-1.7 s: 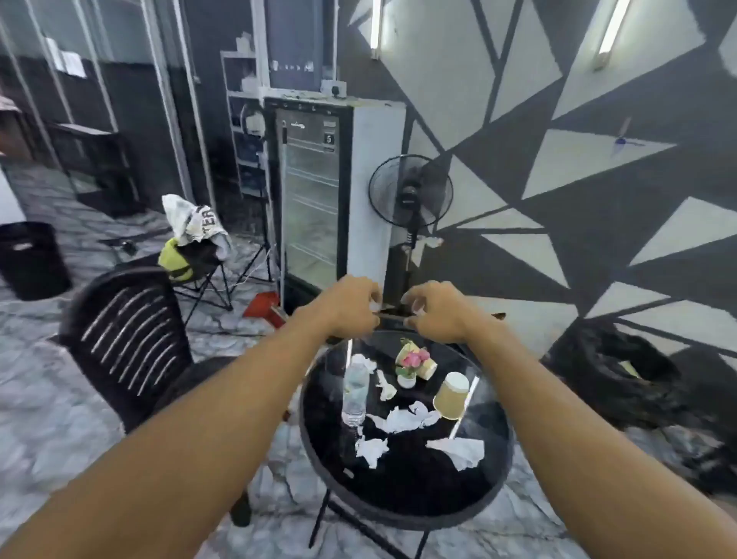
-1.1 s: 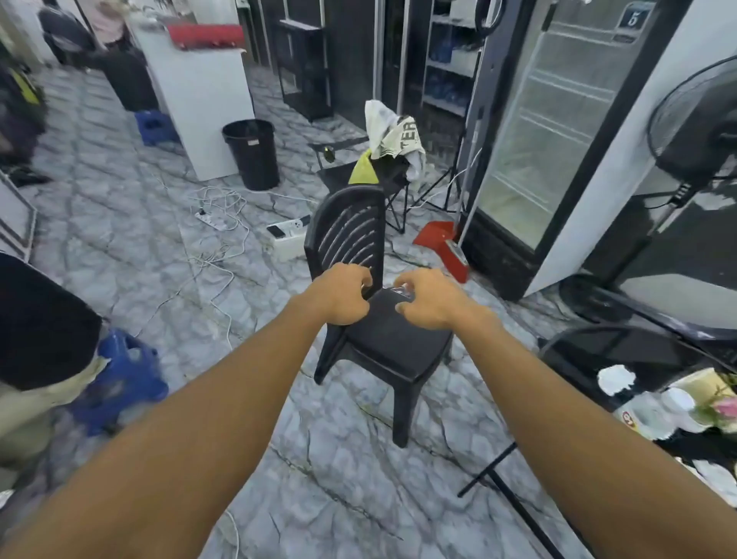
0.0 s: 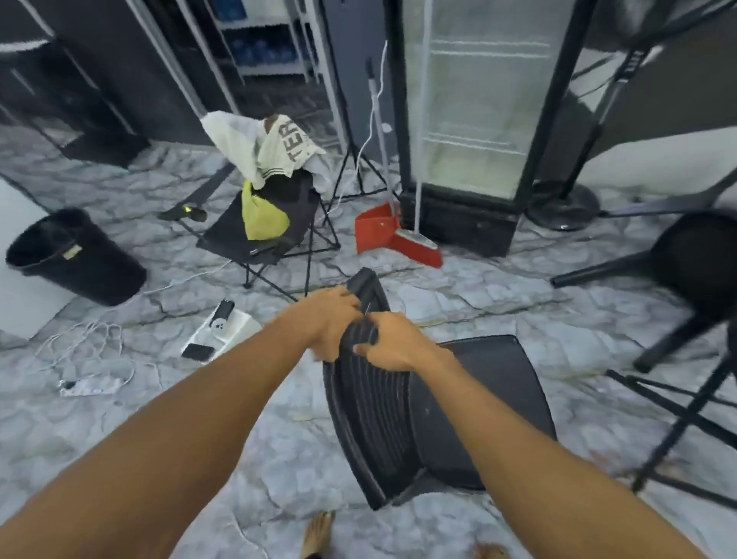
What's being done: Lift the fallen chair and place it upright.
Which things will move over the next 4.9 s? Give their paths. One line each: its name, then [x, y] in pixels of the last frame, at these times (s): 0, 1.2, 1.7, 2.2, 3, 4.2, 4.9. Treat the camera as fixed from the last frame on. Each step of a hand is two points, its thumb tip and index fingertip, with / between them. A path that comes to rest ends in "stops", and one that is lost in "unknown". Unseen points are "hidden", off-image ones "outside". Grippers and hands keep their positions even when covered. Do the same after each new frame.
black plastic chair: [420, 409] [522, 526] outside outside outside outside outside
left hand: [329, 353]/[352, 331] outside outside outside unknown
right hand: [354, 349]/[366, 334] outside outside outside unknown

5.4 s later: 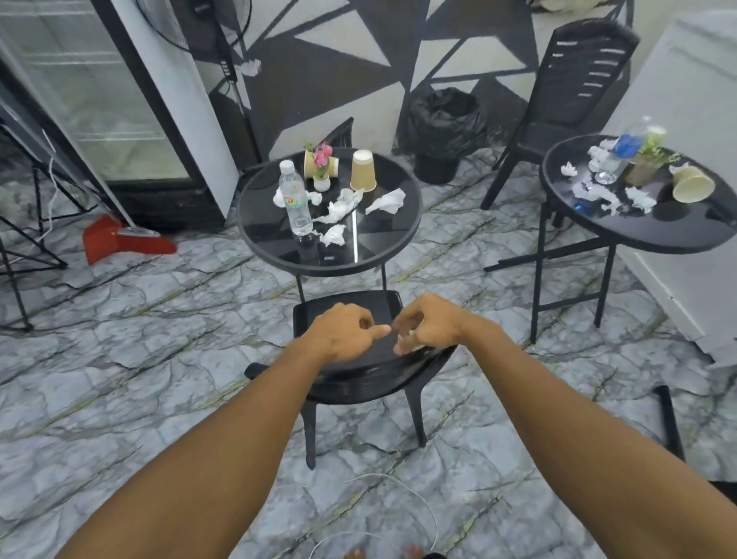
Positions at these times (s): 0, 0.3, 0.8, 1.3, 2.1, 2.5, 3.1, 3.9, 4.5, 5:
black plastic chair: [334, 138] [334, 138] [334, 138] [334, 138] [334, 138] [334, 138] [318, 157] [332, 114] [337, 126] [327, 78]
left hand: [393, 329]/[376, 333] [436, 305]/[433, 300] [493, 213]/[488, 209] [458, 138]/[454, 136] [382, 87]/[379, 89] [345, 111]/[340, 114] [339, 154]/[321, 153] [330, 119]/[314, 115] [316, 139]/[306, 135] [314, 68]/[304, 69]
right hand: [395, 351]/[395, 332] [477, 302]/[470, 298] [521, 214]/[510, 213] [476, 137]/[467, 136] [392, 90]/[386, 93] [350, 107]/[344, 109] [329, 150]/[315, 144] [331, 95]/[318, 100] [329, 105]/[320, 112] [315, 53]/[314, 58]

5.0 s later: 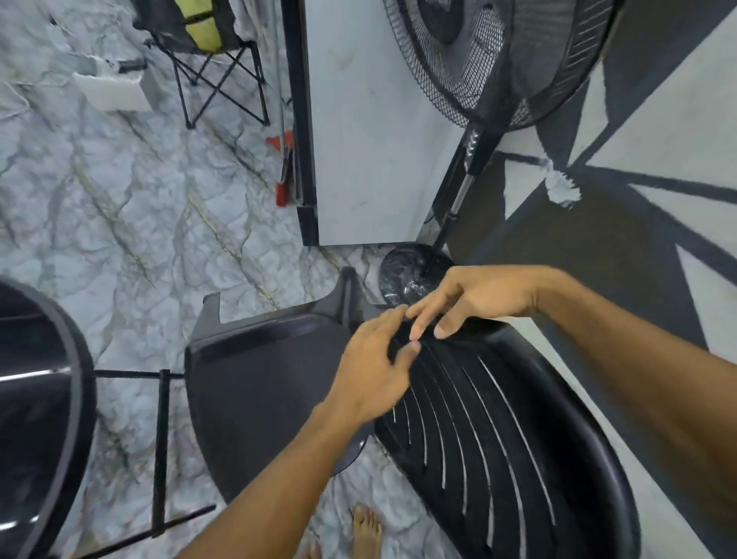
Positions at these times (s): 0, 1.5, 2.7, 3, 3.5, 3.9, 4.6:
black plastic chair: [346, 403] [343, 346] [332, 408] [308, 400] [312, 396] [324, 404] [246, 404]
left hand: [417, 343]/[413, 312] [401, 406]/[392, 395] [420, 440]/[417, 443] [369, 390]/[373, 405] [378, 391]/[380, 405] [394, 402]/[393, 414] [334, 555]/outside
right hand: [435, 340]/[410, 339] [416, 302]/[418, 297] [409, 318]/[403, 317] [367, 298]/[361, 297] [373, 301]/[369, 301] [384, 308]/[382, 311] [354, 478]/[332, 466]

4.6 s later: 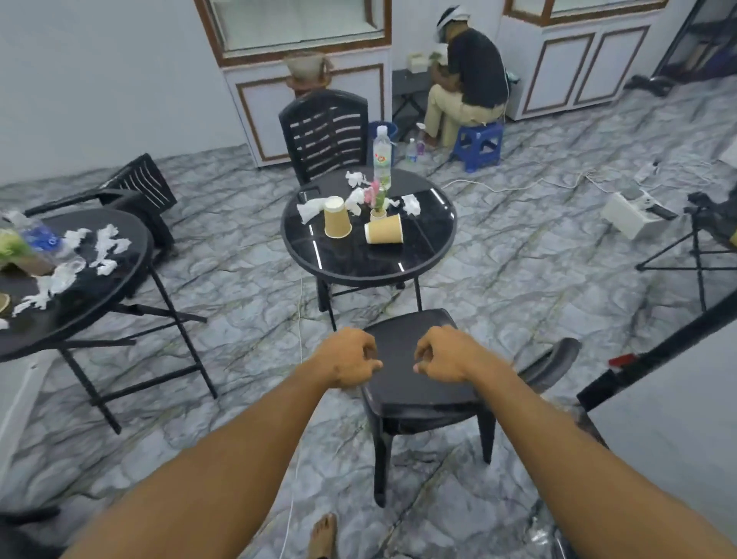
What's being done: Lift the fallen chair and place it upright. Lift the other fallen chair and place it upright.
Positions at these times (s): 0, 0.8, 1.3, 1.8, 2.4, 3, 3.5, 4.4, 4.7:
black plastic chair: [132, 205] [132, 205] [132, 205] [132, 205] [132, 205] [132, 205] [122, 213] [115, 187] [126, 188]
left hand: [383, 362]/[373, 361] [201, 237]/[202, 228] [163, 177]/[164, 172] [135, 146]/[134, 144] [108, 124]/[107, 126] [92, 136]/[91, 139] [115, 176]/[100, 182] [91, 162]/[63, 164] [89, 170]/[70, 173]
right hand: [414, 369]/[417, 361] [226, 222]/[227, 219] [190, 172]/[189, 172] [152, 135]/[152, 136] [122, 118]/[118, 121] [94, 128]/[93, 132] [115, 174]/[104, 178] [88, 139]/[67, 144] [88, 139]/[87, 143]

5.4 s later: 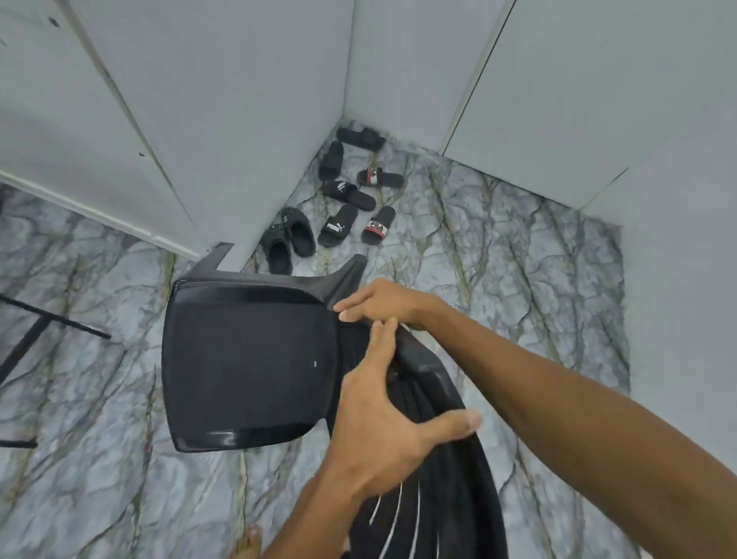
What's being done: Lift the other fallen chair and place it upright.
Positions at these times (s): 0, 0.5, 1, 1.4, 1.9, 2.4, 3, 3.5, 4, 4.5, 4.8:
black plastic chair: [311, 375] [311, 393] [275, 400] [322, 413] [224, 471] [130, 516] [12, 484] outside outside outside [70, 382]
left hand: [487, 418]/[401, 308] [471, 403]/[448, 384] outside/[354, 489] [306, 457]/[304, 460] outside outside outside outside outside outside outside
right hand: [345, 317]/[344, 317] [452, 393]/[394, 377] [373, 373]/[376, 384] [375, 411]/[402, 403] [197, 490]/[221, 463] outside/[94, 546] outside outside outside outside outside

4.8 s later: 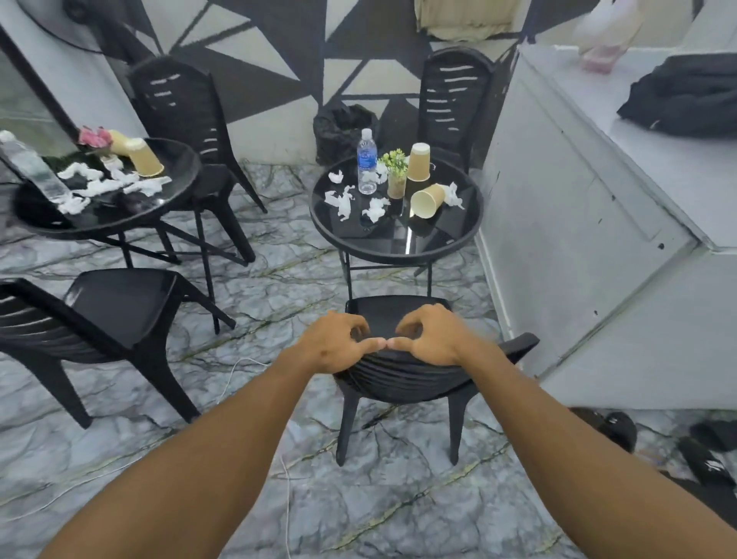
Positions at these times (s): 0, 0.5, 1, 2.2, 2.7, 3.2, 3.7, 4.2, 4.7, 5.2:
black plastic chair: [451, 121] [451, 121] [451, 121] [451, 121] [451, 121] [443, 121] [435, 118] [424, 115] [426, 123] [424, 122]
left hand: [387, 341]/[368, 335] [240, 273]/[247, 264] [249, 193]/[255, 190] [346, 72]/[349, 75] [410, 46]/[417, 46] [447, 58]/[453, 55] [437, 54]/[437, 51] [423, 51]/[426, 49] [433, 39]/[437, 36] [433, 49]/[432, 43]
right hand: [386, 344]/[396, 336] [285, 272]/[290, 269] [271, 190]/[271, 190] [361, 73]/[364, 73] [417, 47]/[428, 44] [457, 60]/[462, 53] [455, 53]/[456, 49] [438, 52]/[454, 38] [422, 60]/[422, 59] [420, 57]/[418, 58]

